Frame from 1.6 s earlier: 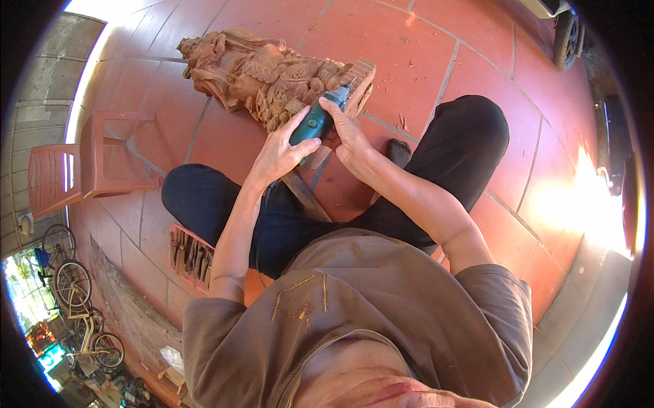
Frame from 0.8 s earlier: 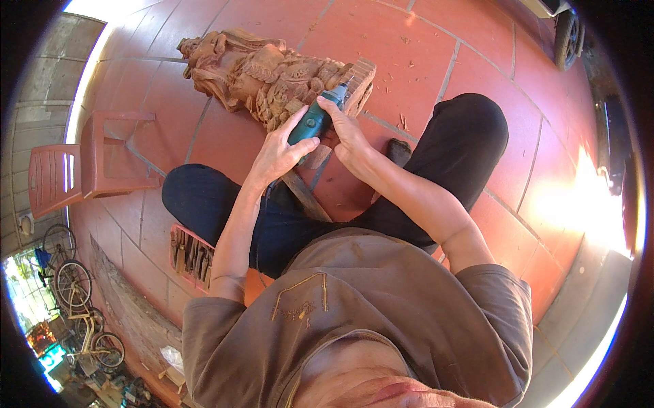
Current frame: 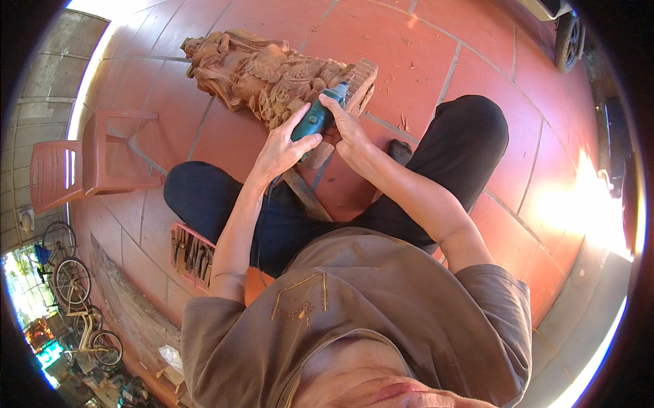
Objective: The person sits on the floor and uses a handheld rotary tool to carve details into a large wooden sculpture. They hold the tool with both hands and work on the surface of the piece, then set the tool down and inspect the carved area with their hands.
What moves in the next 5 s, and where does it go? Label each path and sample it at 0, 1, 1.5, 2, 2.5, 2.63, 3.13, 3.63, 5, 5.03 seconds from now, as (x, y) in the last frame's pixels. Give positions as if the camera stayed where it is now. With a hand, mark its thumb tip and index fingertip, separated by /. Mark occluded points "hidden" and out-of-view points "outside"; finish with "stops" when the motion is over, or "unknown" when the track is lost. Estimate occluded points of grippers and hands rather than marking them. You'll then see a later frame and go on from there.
left hand: (319, 138)/(307, 106) (316, 152)/(305, 120) stops
right hand: (322, 96)/(320, 105) (320, 107)/(316, 118) stops

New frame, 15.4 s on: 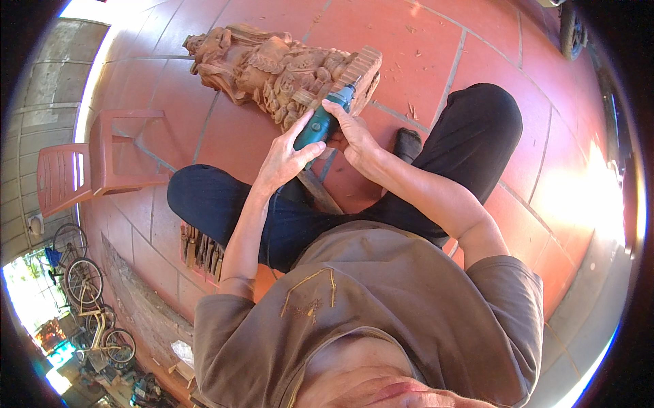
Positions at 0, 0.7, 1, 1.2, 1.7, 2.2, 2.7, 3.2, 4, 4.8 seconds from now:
teal handheld rotary tool: (318, 124) (311, 121) (313, 121) (313, 121) (312, 120) (315, 122) (318, 123) (312, 122) (307, 138) (316, 139)
left hand: (322, 146)/(310, 113) (317, 142)/(302, 109) (319, 143)/(304, 109) (319, 143)/(304, 109) (318, 141)/(301, 108) (319, 143)/(305, 109) (321, 145)/(309, 111) (317, 142)/(305, 112) (313, 159)/(296, 122) (320, 161)/(308, 127)
right hand: (325, 102)/(324, 113) (317, 97)/(317, 104) (320, 97)/(319, 105) (320, 98)/(319, 106) (317, 97)/(316, 105) (320, 100)/(320, 109) (324, 101)/(323, 112) (317, 99)/(318, 106) (311, 112)/(311, 120) (321, 112)/(319, 121)

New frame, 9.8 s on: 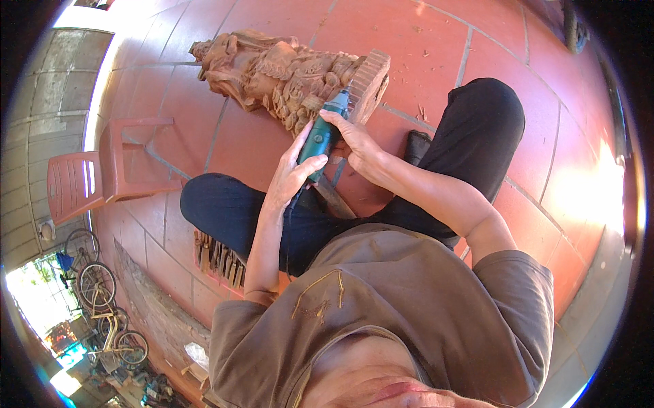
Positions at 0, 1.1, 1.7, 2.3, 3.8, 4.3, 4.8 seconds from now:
left hand: (325, 158)/(311, 124) (323, 171)/(314, 135) (325, 168)/(314, 132) (319, 163)/(306, 129) (323, 168)/(315, 132) (318, 164)/(306, 129) (319, 164)/(308, 130)
right hand: (322, 112)/(324, 120) (325, 124)/(325, 134) (325, 123)/(325, 131) (318, 117)/(320, 125) (328, 119)/(326, 129) (318, 117)/(320, 126) (319, 117)/(321, 124)

